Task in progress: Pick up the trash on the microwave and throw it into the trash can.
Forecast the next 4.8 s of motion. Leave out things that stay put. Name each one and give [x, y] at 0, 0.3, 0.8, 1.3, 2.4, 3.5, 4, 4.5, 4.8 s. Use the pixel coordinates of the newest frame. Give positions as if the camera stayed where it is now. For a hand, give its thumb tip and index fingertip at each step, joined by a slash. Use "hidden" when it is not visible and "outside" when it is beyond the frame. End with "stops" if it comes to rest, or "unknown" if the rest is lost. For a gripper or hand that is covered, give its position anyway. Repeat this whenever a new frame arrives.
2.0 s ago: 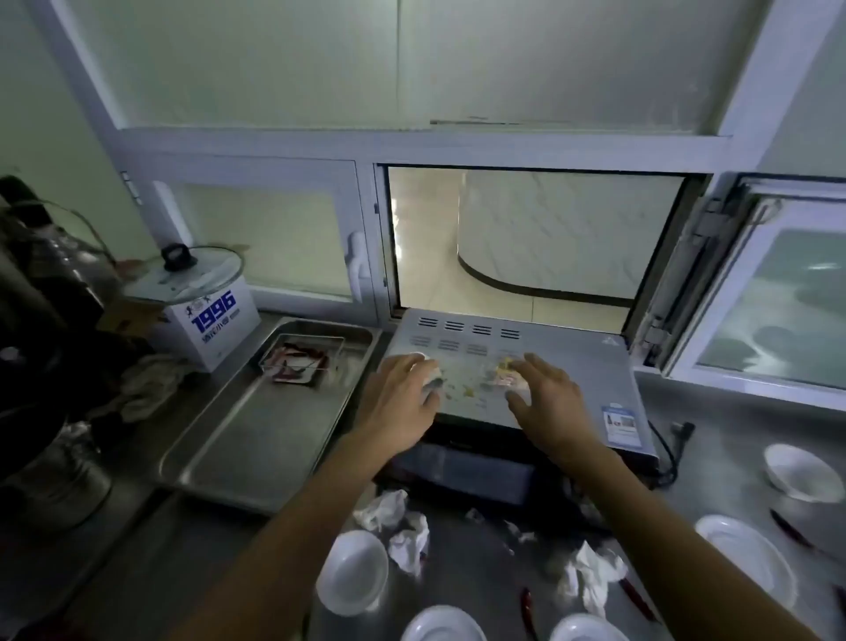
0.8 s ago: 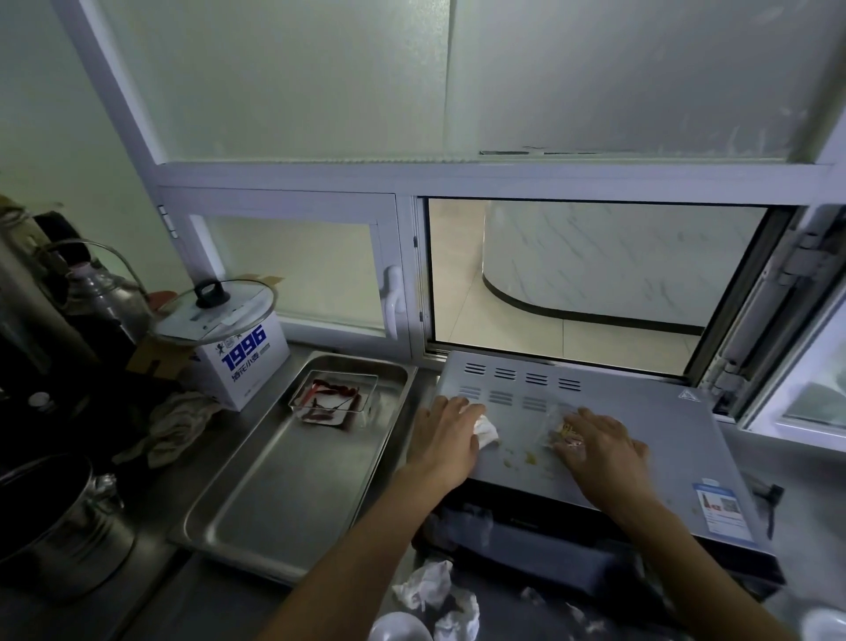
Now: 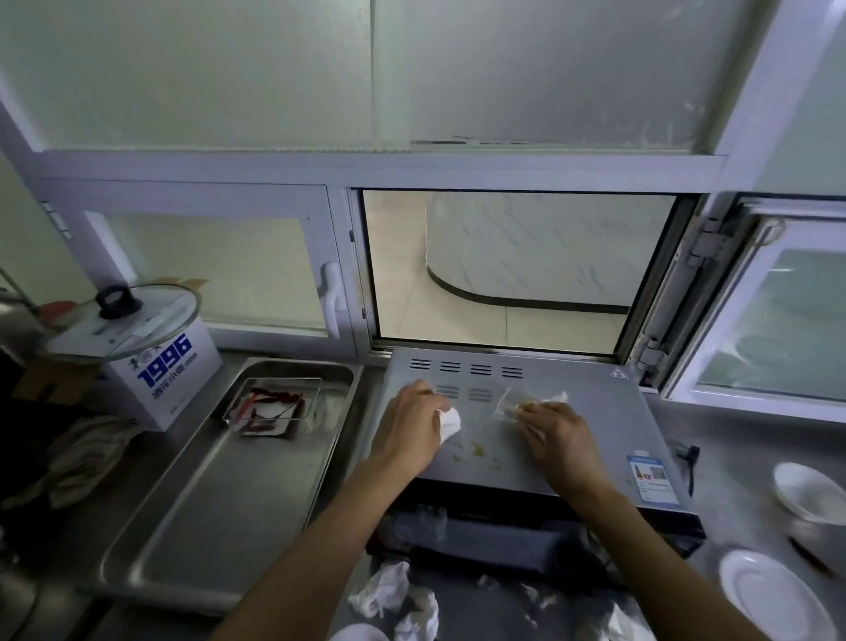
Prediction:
crumpled white tissue: [448, 423] [482, 422] [673, 502] outside outside hidden outside outside outside
clear plastic wrapper with yellow patch: [525, 407] [552, 409] [764, 515] outside hidden hidden outside outside outside
left hand: [433, 409]/[447, 402] [467, 405]/[479, 407] [656, 479]/[670, 478] outside outside unknown
right hand: [525, 432]/[516, 421] [549, 435]/[543, 414] [766, 553]/[762, 530] outside unknown

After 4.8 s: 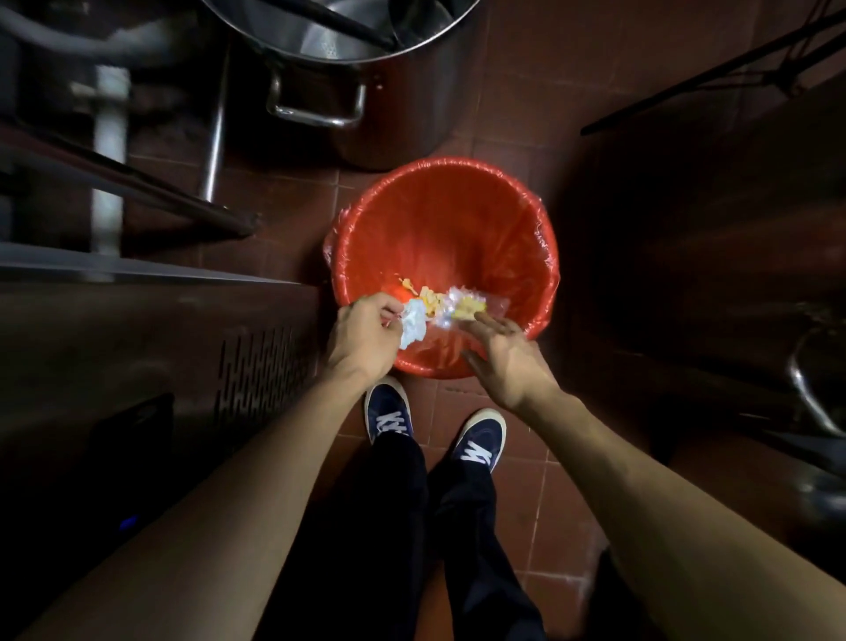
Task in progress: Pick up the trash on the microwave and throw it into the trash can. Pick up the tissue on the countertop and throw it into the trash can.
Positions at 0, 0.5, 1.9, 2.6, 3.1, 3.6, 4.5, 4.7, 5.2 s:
crumpled white tissue: [412, 321] [434, 312] stops
left hand: [394, 322]/[406, 311] [408, 369]/[411, 348] unknown
right hand: [464, 347]/[461, 320] [497, 373]/[496, 339] unknown

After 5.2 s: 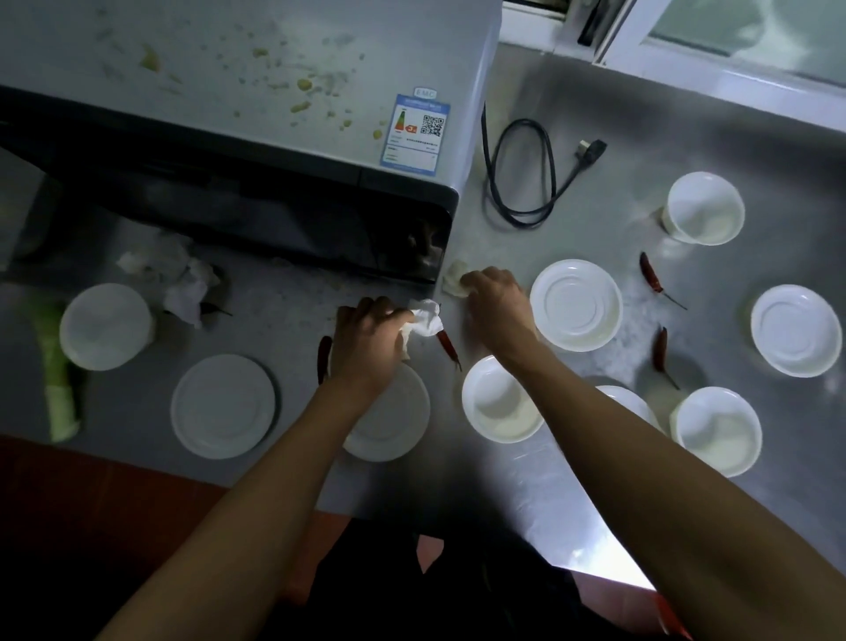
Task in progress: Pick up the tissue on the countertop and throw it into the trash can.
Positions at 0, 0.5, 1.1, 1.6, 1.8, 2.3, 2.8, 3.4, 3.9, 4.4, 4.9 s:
large crumpled white tissue: [422, 321] [442, 335] [577, 448] outside outside outside outside outside outside [704, 603] [671, 572]
small off-white tissue: [457, 279] [494, 310] [645, 457] outside outside outside outside outside outside outside [665, 608]
left hand: [386, 349]/[405, 328] [415, 340]/[427, 328] [563, 467]/[590, 459] outside outside outside outside outside outside outside [746, 616]/[753, 619]
right hand: [486, 302]/[468, 285] [505, 340]/[499, 327] [671, 536]/[674, 514] outside outside outside outside outside outside outside outside

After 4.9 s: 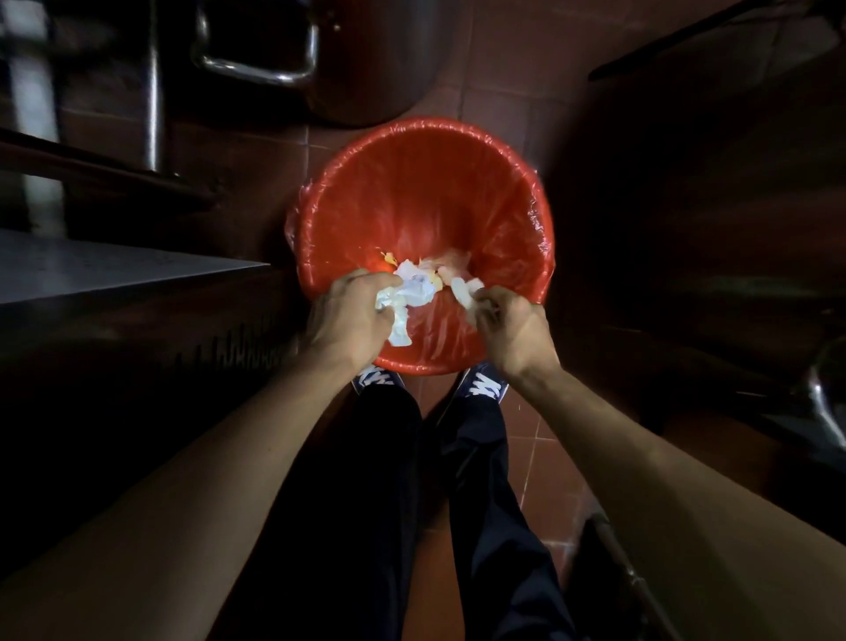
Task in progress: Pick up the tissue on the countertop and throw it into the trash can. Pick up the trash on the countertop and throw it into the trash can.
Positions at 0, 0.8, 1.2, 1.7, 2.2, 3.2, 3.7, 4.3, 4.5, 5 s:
large crumpled white tissue: [404, 296] [422, 289] [422, 289] [422, 289] [422, 289] hidden hidden hidden hidden hidden
small off-white tissue: [467, 291] [445, 260] [445, 260] [445, 260] [445, 260] hidden hidden hidden hidden hidden
left hand: [386, 306]/[397, 277] [391, 383]/[386, 337] unknown
right hand: [486, 311]/[475, 297] [506, 387]/[493, 343] unknown

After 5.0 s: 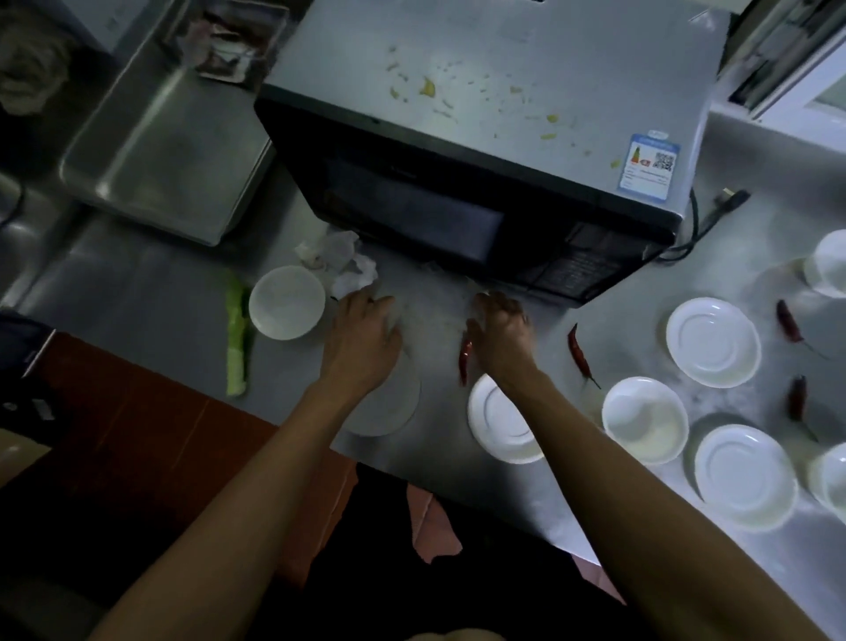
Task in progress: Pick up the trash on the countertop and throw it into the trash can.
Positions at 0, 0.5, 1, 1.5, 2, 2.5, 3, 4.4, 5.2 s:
crumpled white tissue: [353, 275] [353, 275] [383, 274] [393, 283] [421, 320] [534, 459] [685, 639] outside outside
thin clear plastic strip: [476, 289] [476, 289] [457, 291] [451, 306] [467, 337] [601, 494] outside outside outside
left hand: [392, 336]/[387, 310] [383, 305]/[381, 285] [378, 303]/[391, 283] [384, 306]/[398, 291] [395, 322]/[414, 322] [520, 465]/[548, 471] outside outside outside
right hand: [473, 323]/[481, 297] [458, 308]/[469, 287] [459, 295]/[455, 301] [463, 310]/[457, 305] [482, 350]/[479, 339] [628, 557]/[626, 541] outside outside outside

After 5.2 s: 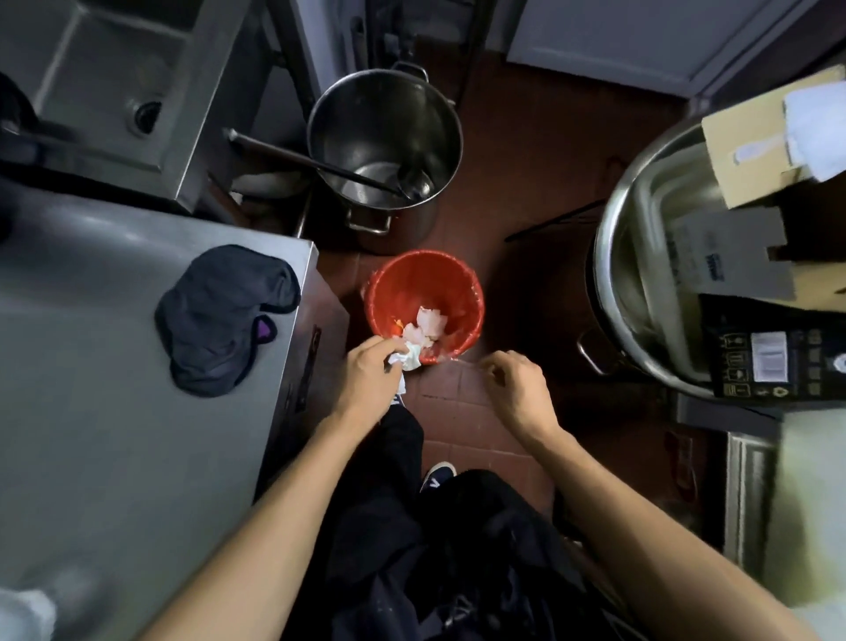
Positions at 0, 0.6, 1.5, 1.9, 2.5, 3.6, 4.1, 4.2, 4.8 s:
crumpled white tissue: [406, 359] [413, 333] [411, 330] [411, 323] [411, 323] hidden hidden hidden hidden
thin clear plastic strip: [457, 359] [453, 317] [440, 319] hidden hidden hidden hidden hidden hidden
left hand: [387, 365]/[403, 352] [403, 323]/[414, 313] [411, 326]/[417, 319] [416, 322]/[418, 317] [413, 311]/[411, 300] [306, 546]/[280, 529] outside outside outside
right hand: [492, 374]/[480, 369] [480, 329]/[468, 325] [452, 326]/[443, 322] [446, 322]/[439, 315] [460, 298]/[452, 293] [336, 476]/[307, 464] outside outside outside

